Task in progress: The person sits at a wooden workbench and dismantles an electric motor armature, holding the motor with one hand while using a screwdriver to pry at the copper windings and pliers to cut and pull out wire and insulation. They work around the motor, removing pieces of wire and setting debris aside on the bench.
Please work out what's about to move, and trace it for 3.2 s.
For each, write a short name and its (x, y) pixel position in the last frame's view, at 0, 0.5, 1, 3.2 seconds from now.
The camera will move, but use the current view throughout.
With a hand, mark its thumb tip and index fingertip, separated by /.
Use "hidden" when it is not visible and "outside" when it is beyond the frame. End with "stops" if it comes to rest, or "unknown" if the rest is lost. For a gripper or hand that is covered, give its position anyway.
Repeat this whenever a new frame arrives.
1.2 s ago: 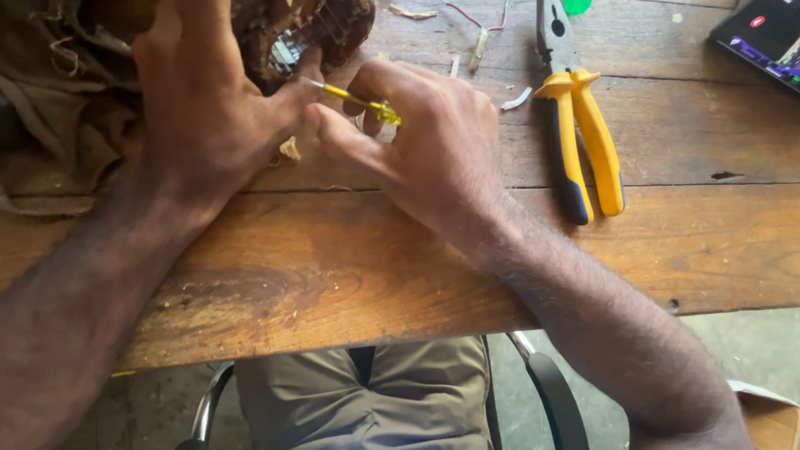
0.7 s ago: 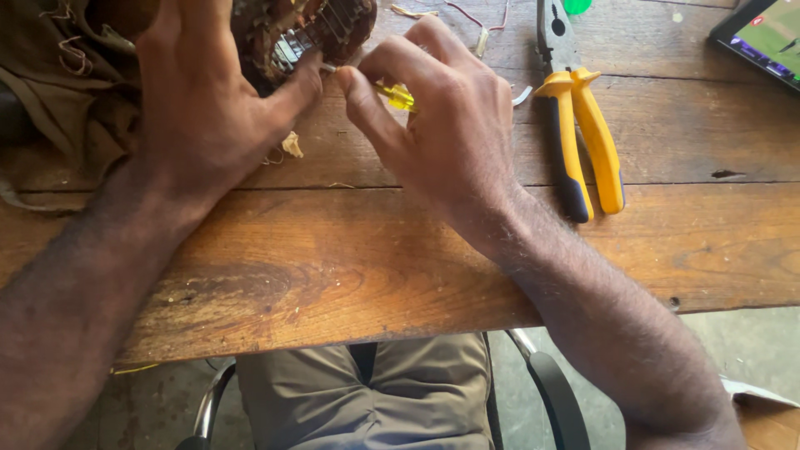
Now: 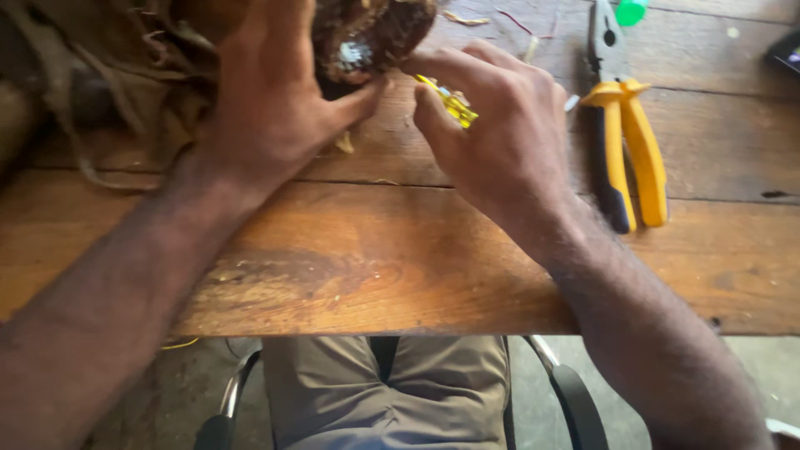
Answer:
yellow-handled screwdriver: (445, 99) (433, 108) (414, 94) hidden
electric motor with copper windings: (371, 37) (370, 40) hidden (346, 37)
right hand: (418, 91)/(410, 52) (405, 102)/(391, 65) (400, 104)/(384, 74) (382, 107)/(377, 70)

